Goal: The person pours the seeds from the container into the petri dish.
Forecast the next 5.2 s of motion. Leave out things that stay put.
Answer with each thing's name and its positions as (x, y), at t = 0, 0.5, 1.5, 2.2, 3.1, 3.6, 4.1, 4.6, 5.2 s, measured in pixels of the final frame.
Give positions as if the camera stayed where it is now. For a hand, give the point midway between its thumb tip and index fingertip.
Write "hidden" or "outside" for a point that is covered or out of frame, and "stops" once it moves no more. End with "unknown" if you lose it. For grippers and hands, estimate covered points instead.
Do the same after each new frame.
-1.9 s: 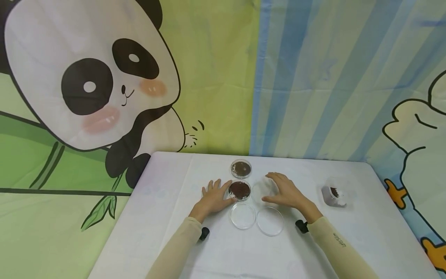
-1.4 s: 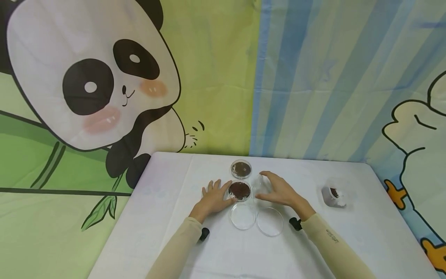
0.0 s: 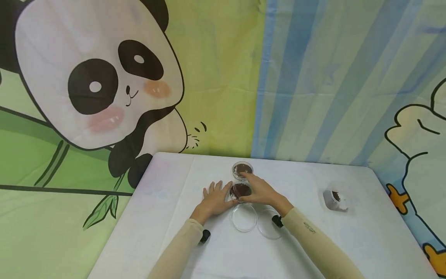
clear plastic seed container: (338, 199) (338, 199) (338, 199) (338, 199) (338, 199) (338, 199) (341, 196) (339, 194) (326, 190)
right hand: (238, 186) (235, 189) (232, 190) (245, 184) (302, 194) (337, 195) (346, 196) (345, 196) (329, 190)

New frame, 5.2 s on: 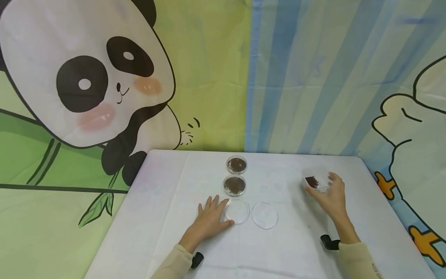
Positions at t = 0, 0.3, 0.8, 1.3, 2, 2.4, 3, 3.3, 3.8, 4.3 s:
clear plastic seed container: (316, 180) (303, 180) (278, 187) (258, 193) (250, 197) (249, 196) stops
right hand: (319, 180) (305, 182) (279, 189) (258, 195) (249, 199) (247, 200) stops

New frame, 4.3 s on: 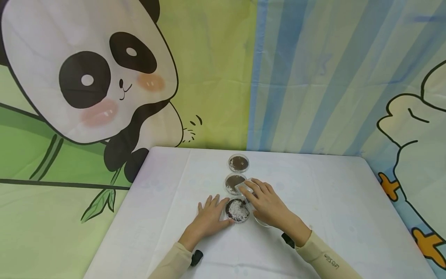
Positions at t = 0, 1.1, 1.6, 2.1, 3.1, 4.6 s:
clear plastic seed container: (248, 193) (253, 196) (277, 193) (309, 189) (335, 190) (330, 192)
right hand: (245, 200) (253, 199) (280, 196) (314, 190) (340, 190) (294, 190)

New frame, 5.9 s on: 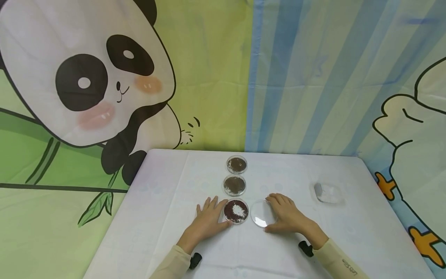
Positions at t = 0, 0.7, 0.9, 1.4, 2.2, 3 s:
clear petri dish lid: (263, 213) (261, 211) (260, 209) (250, 207) (237, 209) hidden
right hand: (265, 215) (261, 212) (259, 210) (246, 207) (232, 207) unknown

